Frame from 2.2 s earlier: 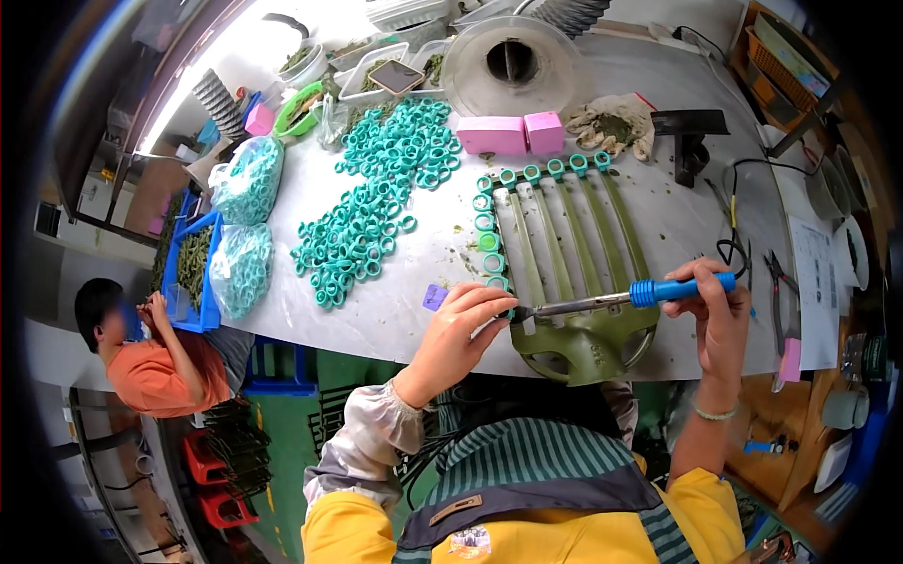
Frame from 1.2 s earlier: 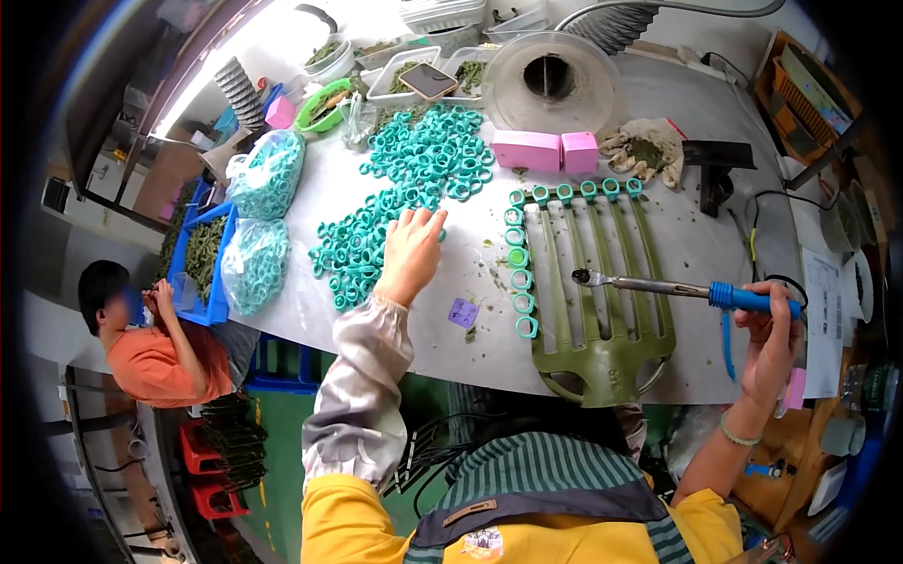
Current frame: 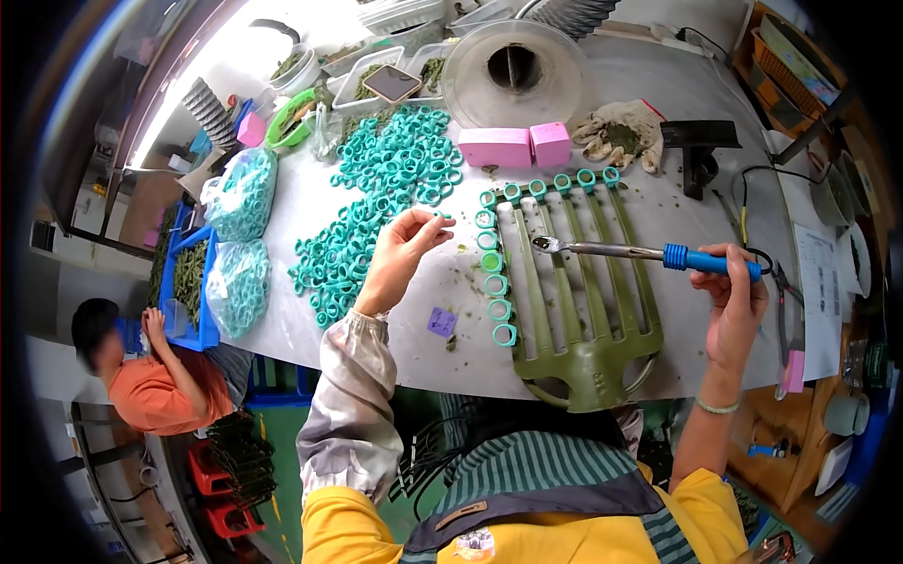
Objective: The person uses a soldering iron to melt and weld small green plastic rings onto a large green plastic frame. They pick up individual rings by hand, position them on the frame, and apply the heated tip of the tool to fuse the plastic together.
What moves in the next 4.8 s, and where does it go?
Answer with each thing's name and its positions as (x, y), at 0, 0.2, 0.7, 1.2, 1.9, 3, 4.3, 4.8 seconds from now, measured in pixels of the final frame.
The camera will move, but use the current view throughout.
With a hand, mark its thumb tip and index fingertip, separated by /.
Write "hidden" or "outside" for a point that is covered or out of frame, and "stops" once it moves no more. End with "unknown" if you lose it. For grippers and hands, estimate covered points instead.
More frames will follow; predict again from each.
soldering iron with blue handle: (656, 254) (652, 254) (653, 254) (625, 232) (642, 255) (623, 244) (646, 268) (660, 274)
teal plastic ring: hidden hidden (417, 239) (508, 213) stops
teal plastic ring: hidden hidden hidden hidden (402, 211) (516, 235) stops
left hand: (439, 221)/(443, 226) (436, 232)/(432, 234) (427, 244)/(428, 229) (510, 222)/(516, 203) (396, 207)/(397, 199) (510, 242)/(522, 223) (510, 264)/(523, 241) (513, 261)/(525, 240)
right hand: (737, 251)/(715, 251) (734, 252)/(713, 251) (733, 252)/(715, 250) (695, 231)/(677, 228) (725, 246)/(705, 245) (700, 239)/(679, 241) (727, 259)/(705, 261) (739, 260)/(720, 264)

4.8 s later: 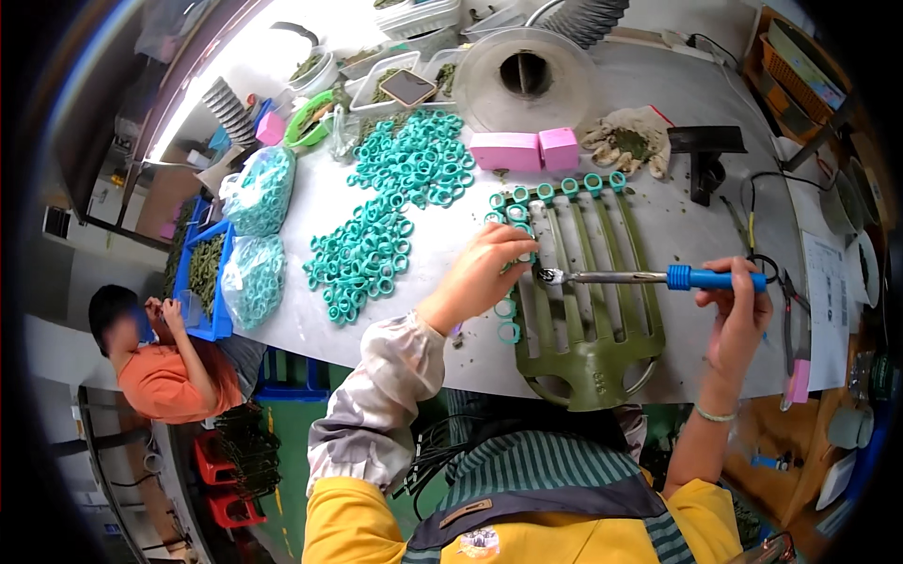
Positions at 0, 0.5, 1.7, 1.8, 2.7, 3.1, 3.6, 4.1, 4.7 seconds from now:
soldering iron with blue handle: (659, 276) (660, 284) (663, 299) (661, 298) (651, 301) (673, 312) (675, 315) (680, 320) (685, 320)
teal plastic ring: hidden (405, 235) (526, 277) stops
teal plastic ring: hidden hidden hidden (370, 229) (534, 303) stops
left hand: (516, 262)/(529, 242) (404, 243)/(407, 230) (388, 229)/(387, 225) (380, 228)/(375, 226) (528, 316)/(541, 293) (494, 284)/(502, 269) (404, 277)/(402, 260) (389, 272)/(388, 266) (404, 258)/(397, 246)
right hand: (738, 262)/(719, 266) (744, 269)/(726, 273) (748, 277)/(729, 285) (749, 276)/(728, 285) (734, 282)/(714, 286) (758, 285)/(741, 291) (764, 290)/(746, 298) (770, 295)/(752, 303) (775, 299)/(756, 305)

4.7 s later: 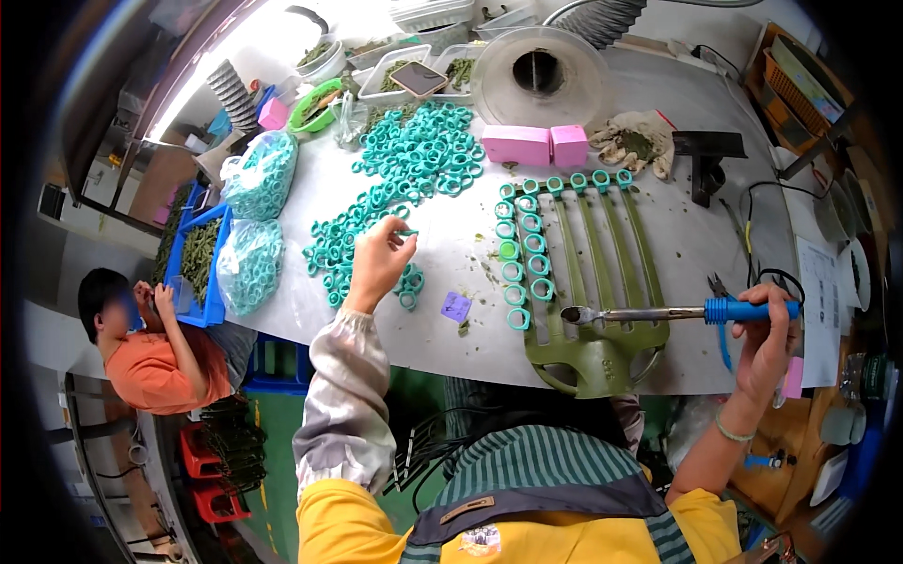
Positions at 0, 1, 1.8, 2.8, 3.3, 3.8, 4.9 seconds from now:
soldering iron with blue handle: (693, 312) (694, 318) (698, 258) (682, 241) (689, 251) (692, 255) (689, 265)
teal plastic ring: (406, 234) (554, 316) (547, 314) stops
teal plastic ring: hidden hidden (471, 228) (555, 201) stops
teal plastic ring: hidden hidden hidden hidden hidden (433, 194) (558, 220)
left hand: (415, 243)/(408, 231) (536, 324)/(551, 302) (477, 241)/(482, 218) (505, 188)/(508, 172) (404, 203)/(397, 206) (446, 199)/(438, 191) (431, 210)/(425, 201)
right hand: (777, 293)/(759, 299) (774, 297)/(757, 304) (775, 260)/(756, 261) (756, 238)/(738, 240) (768, 248)/(749, 249) (768, 252)/(749, 253) (767, 257)/(748, 262)

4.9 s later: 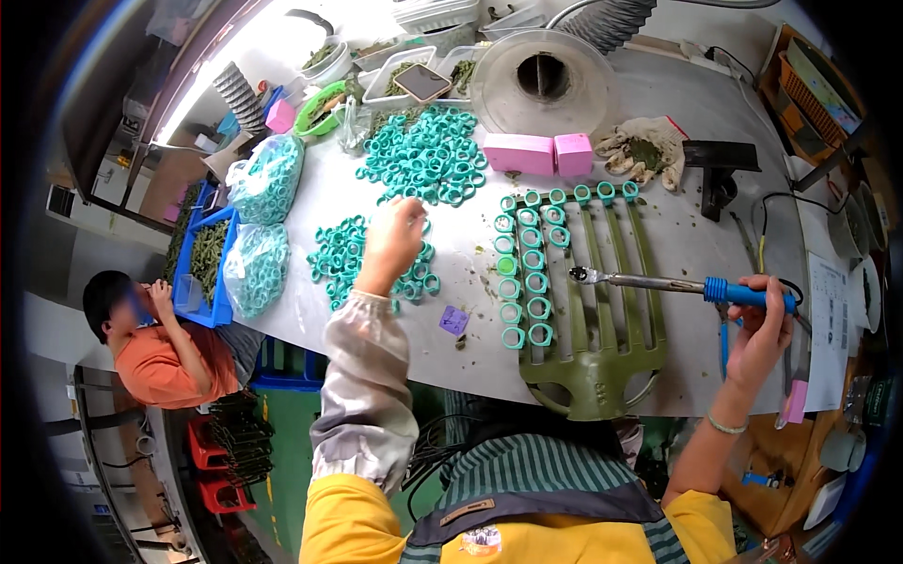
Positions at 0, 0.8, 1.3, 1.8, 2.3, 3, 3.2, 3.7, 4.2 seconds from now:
soldering iron with blue handle: (693, 286) (692, 288) (692, 294) (694, 303) (698, 307) (692, 305) (680, 298) (703, 320) (703, 317)
teal plastic ring: (423, 224) (539, 263) (562, 264) stops
teal plastic ring: hidden hidden hidden hidden (411, 246) (556, 281) (567, 286) stops
left hand: (431, 220)/(425, 211) (540, 274)/(550, 249) (559, 270)/(570, 249) (419, 256)/(422, 236) (419, 252)/(415, 250) (551, 292)/(567, 271) (560, 295)/(576, 274) (458, 275)/(471, 254) (431, 242)/(415, 228)
right hand: (775, 283)/(754, 286) (771, 288)/(751, 290) (769, 289)/(750, 290) (778, 294)/(758, 300) (783, 300)/(763, 304) (772, 299)/(754, 302) (757, 292)/(738, 294) (787, 308)/(767, 312) (790, 308)/(771, 311)

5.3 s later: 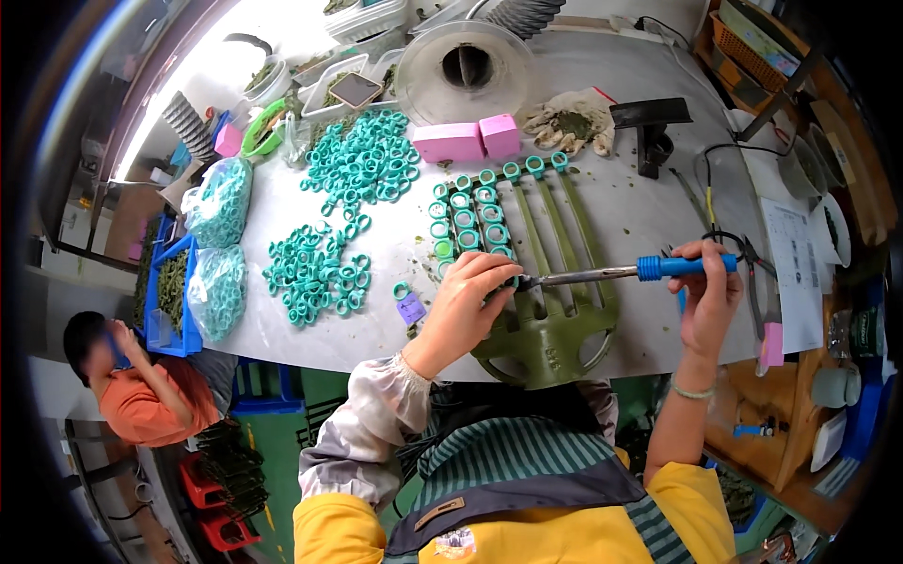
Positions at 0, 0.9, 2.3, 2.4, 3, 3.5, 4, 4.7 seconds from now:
soldering iron with blue handle: (629, 271) (670, 283) (640, 292) (649, 292) (686, 275) (679, 253) (632, 213) (645, 226)
teal plastic ring: hidden hidden hidden hidden hidden (354, 245) (501, 191) (509, 188)
left hand: (510, 294)/(522, 271) (402, 203)/(391, 196) (517, 318)/(527, 295) (516, 318)/(527, 295) (509, 367)/(521, 333) (366, 244)/(358, 234) (505, 200)/(509, 179) (386, 180)/(383, 174)
right hand: (715, 247)/(696, 254) (760, 257)/(742, 263) (726, 264)/(706, 271) (732, 266)/(712, 273) (770, 263)/(752, 267) (766, 249)/(747, 252) (709, 212)/(689, 213) (730, 219)/(709, 222)

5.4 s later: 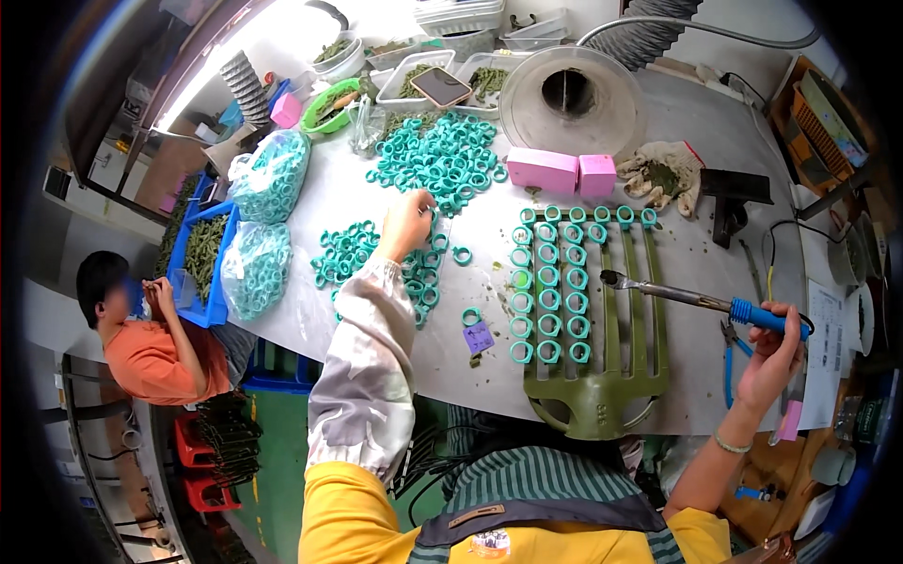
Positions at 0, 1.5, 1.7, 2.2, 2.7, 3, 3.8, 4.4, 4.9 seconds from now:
soldering iron with blue handle: (720, 305) (699, 294) (721, 313) (722, 320) (722, 325) (709, 317) (720, 334) (725, 338) (712, 333)
teal plastic ring: (461, 255) (461, 255) (461, 255) (462, 251) (575, 271) (605, 280) stops
teal plastic ring: hidden hidden hidden hidden hidden hidden hidden (471, 239) (607, 302)
left hand: (424, 212)/(427, 203) (598, 265)/(607, 248) (592, 259)/(601, 240) (466, 260)/(469, 243) (580, 284)/(592, 268) (599, 287)/(612, 269) (430, 248)/(415, 238) (478, 250)/(476, 240) (600, 311)/(617, 293)
right hand: (795, 312)/(776, 312) (766, 305)/(750, 302) (789, 321)/(772, 319) (793, 326)/(776, 327) (792, 332)/(774, 330) (773, 325)/(756, 323) (794, 337)/(776, 337) (799, 344)/(781, 344) (781, 338)/(763, 337)

